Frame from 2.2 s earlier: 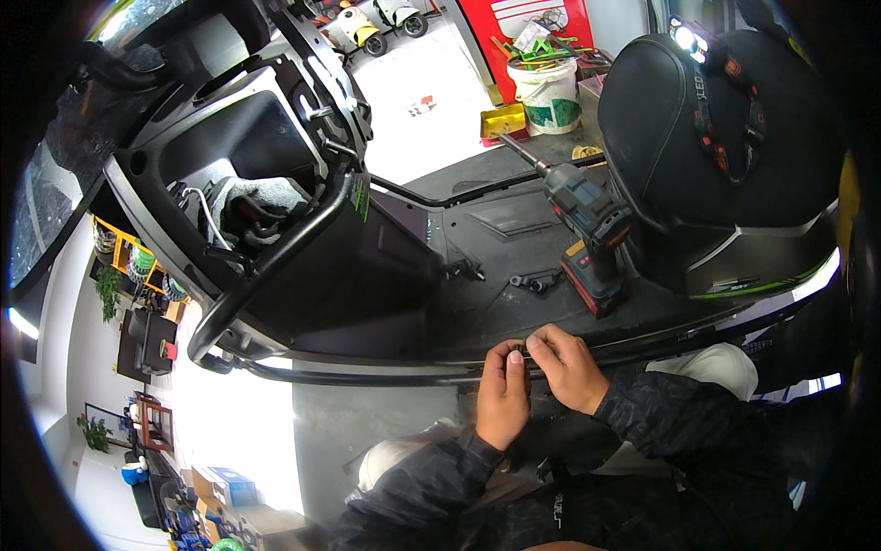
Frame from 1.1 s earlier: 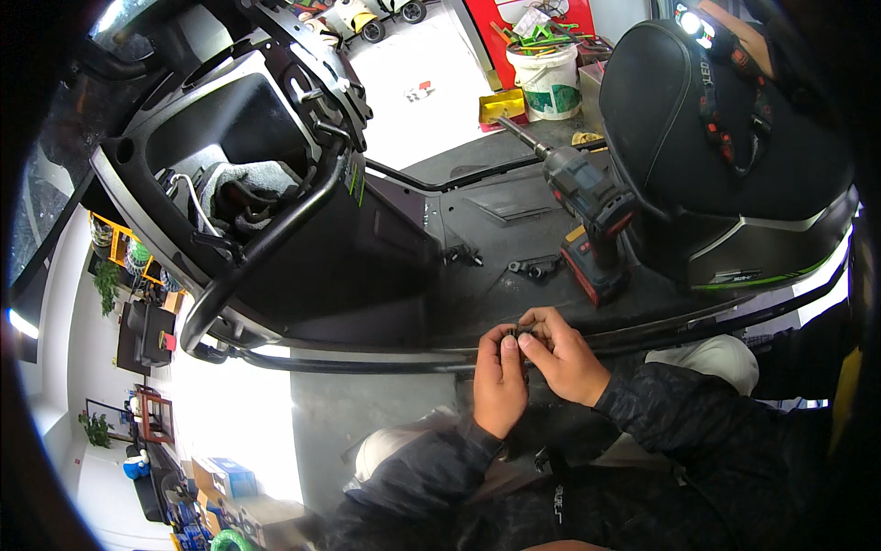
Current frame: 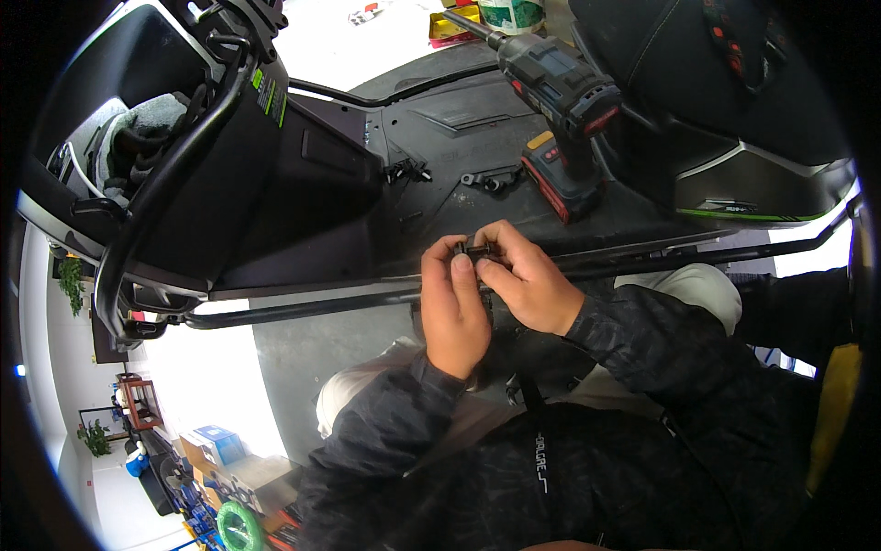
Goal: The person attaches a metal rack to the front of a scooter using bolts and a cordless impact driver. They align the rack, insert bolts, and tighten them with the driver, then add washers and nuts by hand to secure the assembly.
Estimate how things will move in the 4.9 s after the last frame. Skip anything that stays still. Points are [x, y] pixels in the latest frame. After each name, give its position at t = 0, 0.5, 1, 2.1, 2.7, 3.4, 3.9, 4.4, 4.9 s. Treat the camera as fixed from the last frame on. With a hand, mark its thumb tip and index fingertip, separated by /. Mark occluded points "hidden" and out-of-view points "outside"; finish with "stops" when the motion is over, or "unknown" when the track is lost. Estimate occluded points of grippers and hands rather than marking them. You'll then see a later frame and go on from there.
small black metal hook clamp: [475, 252] [463, 254] [464, 254] [453, 251] [309, 96] [294, 54] [283, 48] stops
left hand: [463, 264]/[462, 244] [461, 266]/[460, 250] [457, 265]/[455, 249] [430, 256]/[445, 243] [308, 123]/[316, 101] [285, 88]/[292, 73] [280, 88]/[285, 69] [281, 88]/[288, 68] [288, 96]/[297, 77]
right hand: [482, 249]/[478, 259] [476, 242]/[467, 252] [471, 260]/[464, 254] [463, 244]/[461, 232] [309, 119]/[332, 106] [290, 63]/[304, 55] [288, 47]/[299, 37] [288, 53]/[307, 45] [287, 74]/[311, 68]

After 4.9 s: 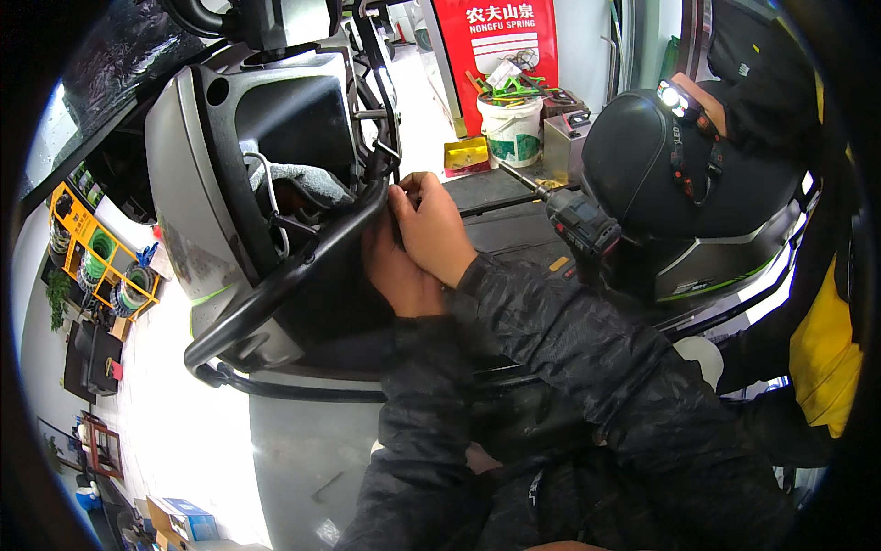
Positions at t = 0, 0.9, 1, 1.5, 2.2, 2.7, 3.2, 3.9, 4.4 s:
small black metal hook clamp: [390, 168] [401, 216] [403, 218] [395, 211] [397, 165] [392, 167] [391, 166] [398, 158] [397, 157]
left hand: [396, 207]/[399, 193] [375, 198]/[381, 191] [379, 199]/[385, 192] [375, 201]/[386, 194] [386, 202]/[391, 182] [397, 201]/[383, 189] [401, 199]/[387, 187] [406, 193]/[400, 189] [411, 187]/[397, 182]
right hand: [392, 188]/[404, 188] [394, 237]/[403, 226] [397, 237]/[398, 225] [408, 222]/[418, 218] [402, 175]/[407, 166] [406, 175]/[401, 170] [406, 165]/[399, 162] [419, 154]/[376, 136] [409, 144]/[370, 141]

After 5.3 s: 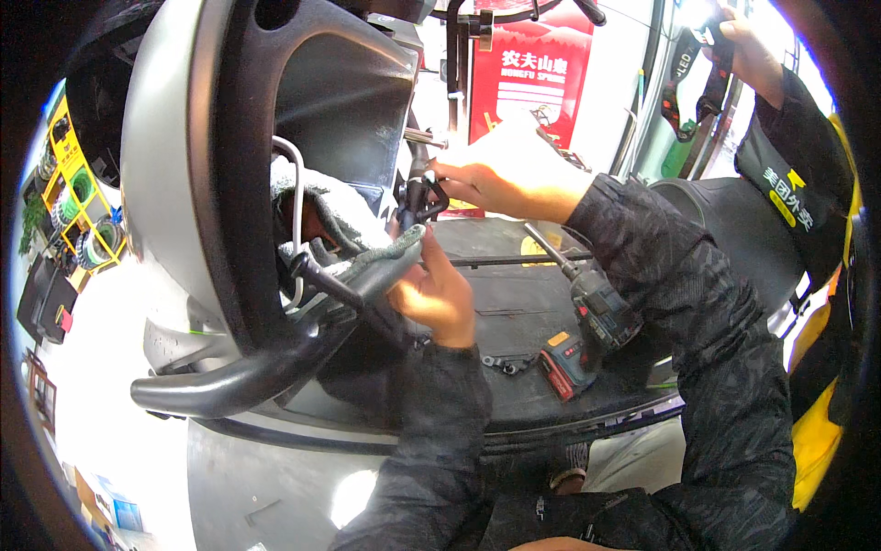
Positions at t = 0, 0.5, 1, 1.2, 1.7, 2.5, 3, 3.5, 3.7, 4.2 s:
small black metal hook clamp: [425, 200] [421, 206] [411, 206] [403, 207] [393, 204] [395, 206] [399, 203] [413, 205] [422, 202] [438, 196]
left hand: [420, 234]/[388, 222] [431, 226]/[393, 222] [417, 225]/[377, 222] [411, 228]/[374, 223] [417, 218]/[384, 214] [414, 223]/[375, 218] [420, 218]/[381, 214] [423, 218]/[390, 215] [432, 220]/[394, 217] [443, 217]/[405, 216]
right hand: [450, 189]/[426, 167] [449, 197]/[441, 183] [438, 204]/[422, 183] [430, 204]/[415, 182] [419, 203]/[394, 180] [431, 200]/[396, 168] [429, 193]/[406, 175] [464, 180]/[462, 155] [467, 171]/[461, 136] [458, 156]/[469, 146]

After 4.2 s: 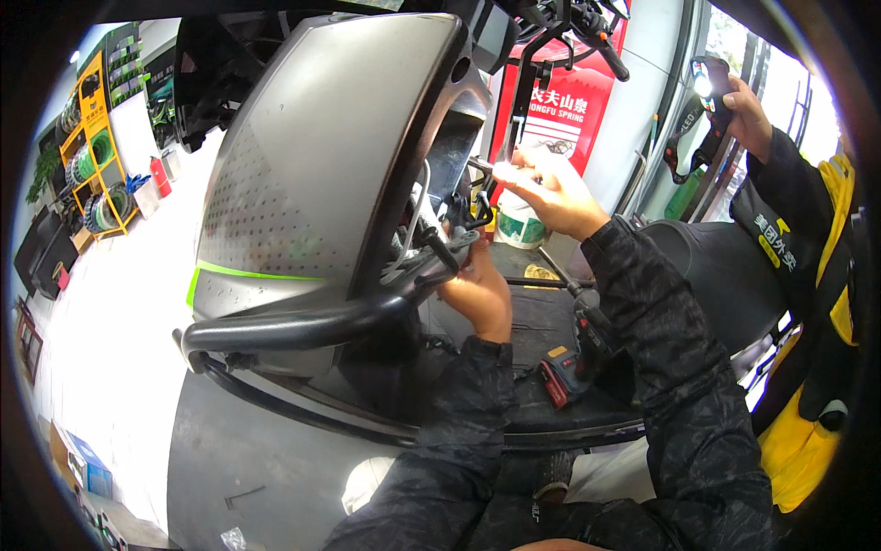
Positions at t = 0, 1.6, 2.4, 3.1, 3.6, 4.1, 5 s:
small black metal hook clamp: [472, 212] [463, 216] [455, 216] [433, 216] [430, 216] [424, 213] [417, 210]
left hand: [475, 231]/[441, 226] [450, 241]/[431, 229] [444, 241]/[434, 238] [429, 239]/[420, 230] [429, 237]/[424, 229] [424, 238]/[418, 233] [423, 235]/[416, 232]
right hand: [497, 181]/[504, 173] [495, 199]/[493, 217] [460, 238]/[459, 226] [447, 235]/[447, 219] [440, 235]/[443, 219] [446, 228]/[434, 215] [422, 219]/[407, 230]

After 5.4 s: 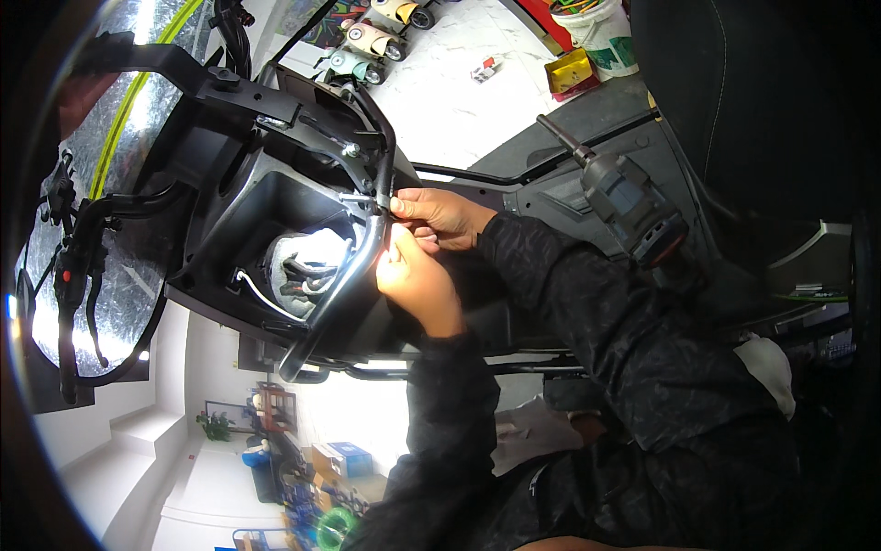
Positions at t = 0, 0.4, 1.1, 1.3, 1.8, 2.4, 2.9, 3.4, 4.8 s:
left hand: [403, 226]/[411, 222] [405, 232]/[416, 226] [374, 247]/[358, 224] [366, 219]/[333, 185] [385, 214]/[343, 181] [385, 204]/[346, 171] [387, 207]/[349, 174] [382, 203]/[342, 169] [364, 177]/[341, 167]
right hand: [390, 204]/[387, 216] [392, 201]/[398, 222] [396, 201]/[399, 216] [395, 201]/[401, 217] [392, 203]/[403, 219] [394, 203]/[388, 214] [396, 203]/[394, 199] stops

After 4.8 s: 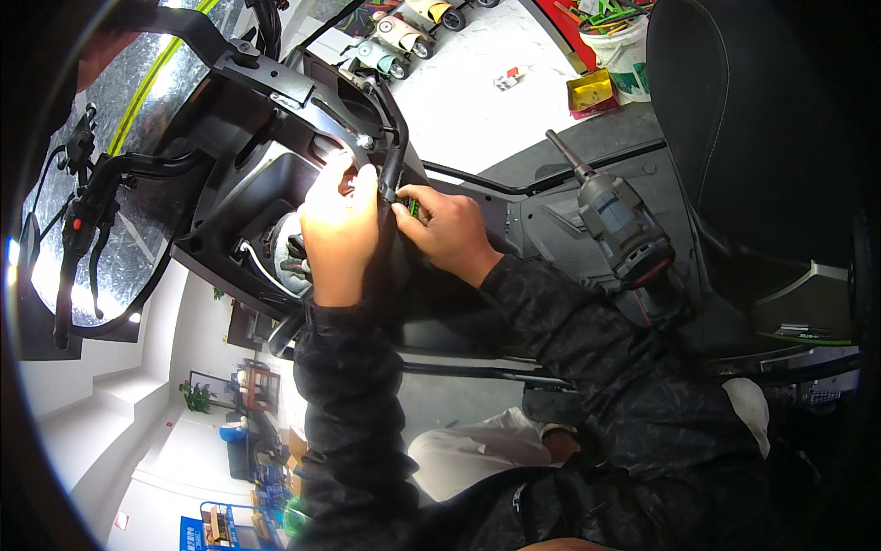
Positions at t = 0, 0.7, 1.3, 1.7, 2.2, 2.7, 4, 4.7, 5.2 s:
left hand: [374, 169]/[353, 156] [370, 169]/[351, 157] [367, 168]/[360, 168] [366, 168]/[359, 168] [372, 170]/[364, 174] [388, 189]/[363, 174] [384, 186]/[354, 166] [383, 184]/[352, 168] [381, 179]/[357, 171]

